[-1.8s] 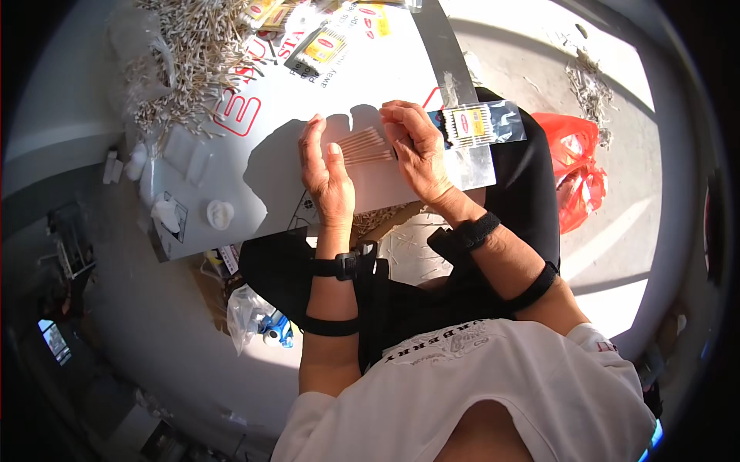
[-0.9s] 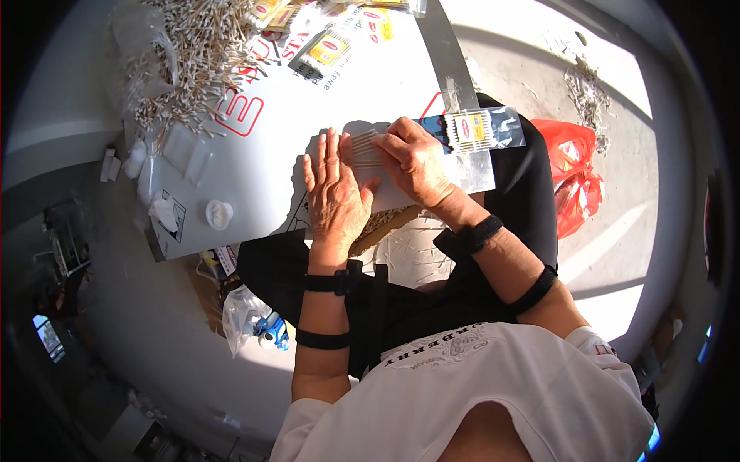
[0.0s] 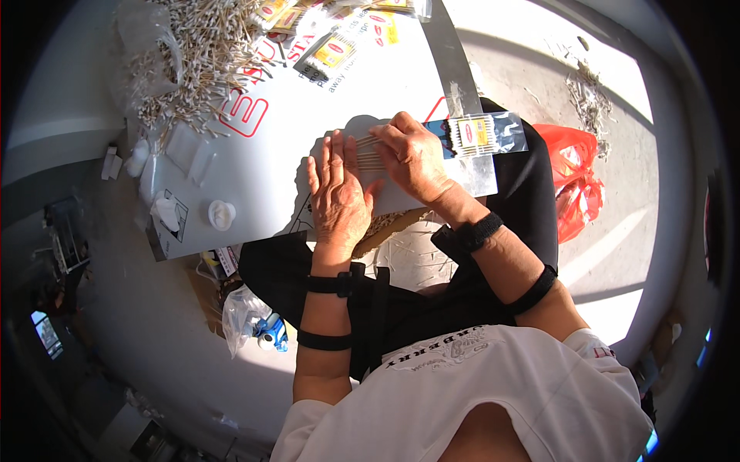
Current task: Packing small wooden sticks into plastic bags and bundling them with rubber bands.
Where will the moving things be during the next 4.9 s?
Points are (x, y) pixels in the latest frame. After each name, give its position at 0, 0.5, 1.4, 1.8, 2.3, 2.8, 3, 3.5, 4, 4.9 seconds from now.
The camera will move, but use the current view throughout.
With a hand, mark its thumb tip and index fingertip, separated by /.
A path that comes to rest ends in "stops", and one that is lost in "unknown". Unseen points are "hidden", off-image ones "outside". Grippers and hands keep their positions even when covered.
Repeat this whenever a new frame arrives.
row of wooden cotton swabs: (368, 152) (361, 158) (362, 156) (364, 155) (363, 157) (367, 154) (367, 154) (377, 152) (385, 150) (418, 140)
small pinch of cotton swabs: hidden hidden (258, 65) (258, 70) (295, 96) (337, 115) hidden hidden hidden hidden
left hand: (376, 182)/(348, 137) (289, 108)/(279, 101) (286, 73)/(270, 80) (266, 85)/(263, 88) (288, 113)/(289, 112) (327, 122)/(327, 116) (332, 131)/(328, 121) (334, 136)/(328, 110) (379, 172)/(367, 127) (403, 134)/(391, 99)
right hand: (380, 145)/(376, 133) (386, 142)/(384, 133) (387, 141)/(385, 134) (389, 141)/(386, 135) (386, 141)/(384, 136) (394, 132)/(389, 124) (403, 126)/(395, 108) (401, 119)/(395, 97) (401, 118)/(391, 100) (433, 115)/(425, 93)

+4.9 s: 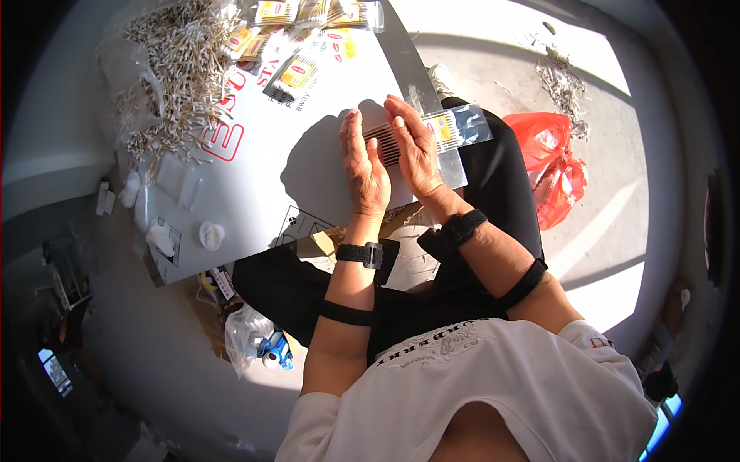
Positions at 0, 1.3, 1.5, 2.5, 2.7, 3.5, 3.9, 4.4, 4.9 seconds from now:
row of wooden cotton swabs: (383, 143) (381, 154) (382, 152) (403, 138) (409, 137) (419, 134) (417, 134) hidden hidden
clear plastic swab bag with yellow label: (452, 128) (452, 128) (452, 127) (431, 131) stops
left hand: (371, 141)/(354, 109) (400, 182)/(371, 138) (401, 184)/(373, 138) (421, 171)/(401, 128) (396, 145)/(360, 113) (389, 127)/(369, 103) (384, 133)/(367, 106) unknown
right hand: (396, 118)/(387, 99) (399, 169)/(384, 148) (400, 172)/(387, 148) (429, 110)/(430, 96) (468, 101)/(456, 106) (444, 111)/(437, 112) stops

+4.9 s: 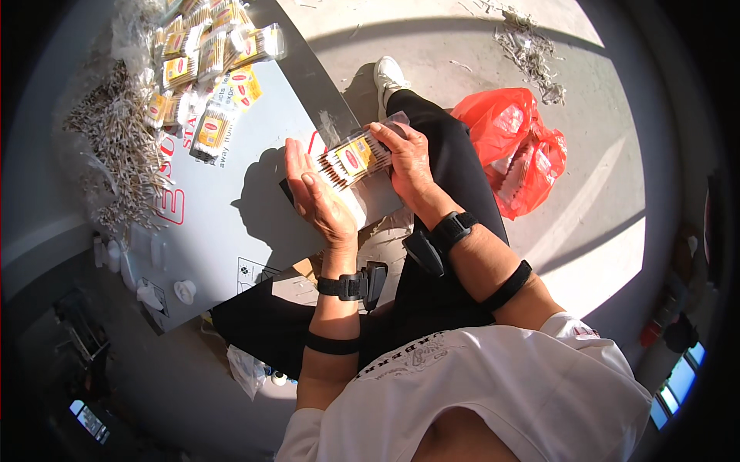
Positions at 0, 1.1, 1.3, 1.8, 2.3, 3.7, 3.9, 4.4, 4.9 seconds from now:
right hand: (372, 126)/(368, 129) (374, 127)/(368, 129) (387, 126)/(387, 141) (387, 142)/(393, 156) (387, 135)/(387, 148) (376, 133)/(373, 136) (376, 135)/(373, 137) (385, 135)/(387, 142) (378, 140)/(384, 143)

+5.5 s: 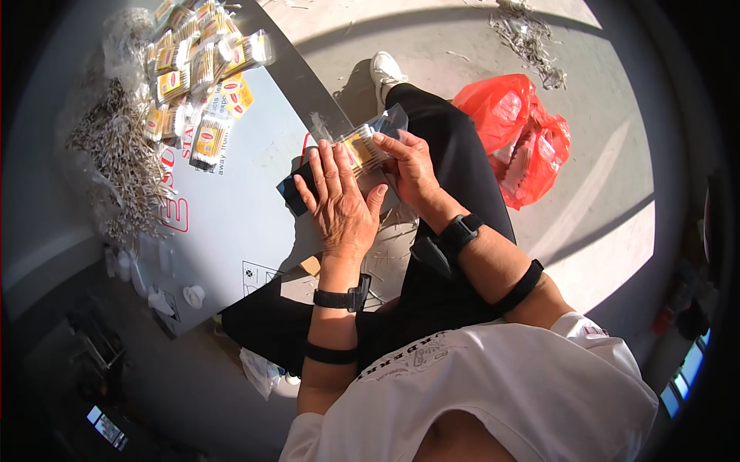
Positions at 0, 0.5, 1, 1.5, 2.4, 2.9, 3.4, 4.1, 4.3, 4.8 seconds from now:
left hand: (385, 183)/(335, 145) (379, 184)/(337, 144) (378, 187)/(336, 145) (374, 182)/(333, 143) (372, 184)/(315, 159) (377, 177)/(328, 140) (368, 180)/(328, 140) (373, 175)/(329, 139) unknown
right hand: (374, 137)/(382, 142) (363, 143)/(366, 139) (361, 141)/(362, 140) (363, 138)/(362, 138) (370, 126)/(362, 135) (362, 143)/(363, 140) (355, 134)/(357, 136) (369, 146)/(371, 148) (367, 145)/(369, 147) (358, 128)/(357, 131)

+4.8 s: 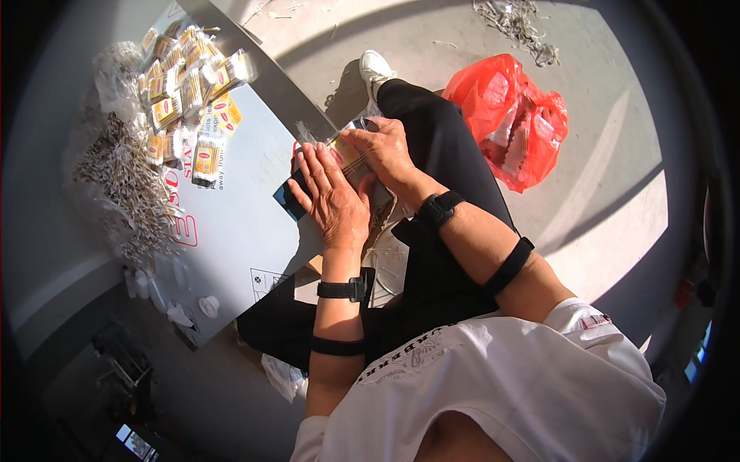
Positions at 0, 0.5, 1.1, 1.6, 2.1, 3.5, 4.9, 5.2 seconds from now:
right hand: (343, 132)/(344, 135) (355, 146)/(355, 146) stops

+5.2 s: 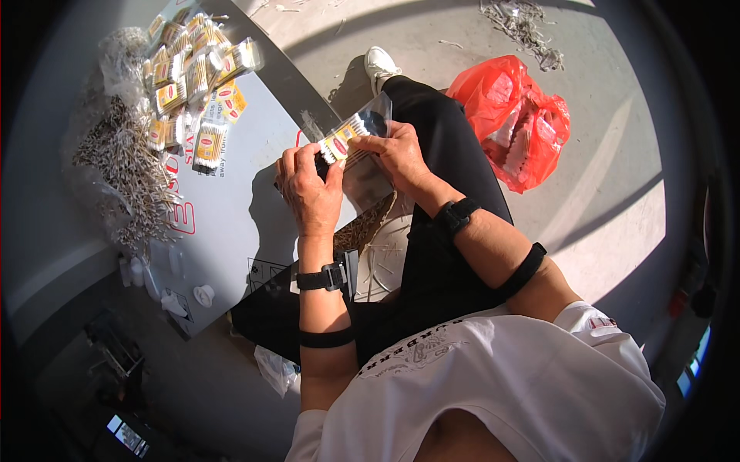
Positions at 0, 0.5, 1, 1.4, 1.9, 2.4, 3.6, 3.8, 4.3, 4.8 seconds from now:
left hand: (336, 166)/(316, 145) (361, 166)/(306, 146) (368, 166)/(307, 145) (312, 163)/(309, 145) (315, 149)/(318, 139) (314, 147)/(316, 138) (365, 166)/(308, 146) (367, 167)/(307, 143) stops
right hand: (354, 141)/(354, 137) (359, 112)/(358, 125) (357, 115)/(356, 124) (356, 120)/(358, 124) (354, 124)/(353, 121) (353, 126)/(352, 124) (356, 112)/(356, 124) (356, 112)/(356, 127) (355, 123)/(355, 128) (363, 109)/(358, 128)

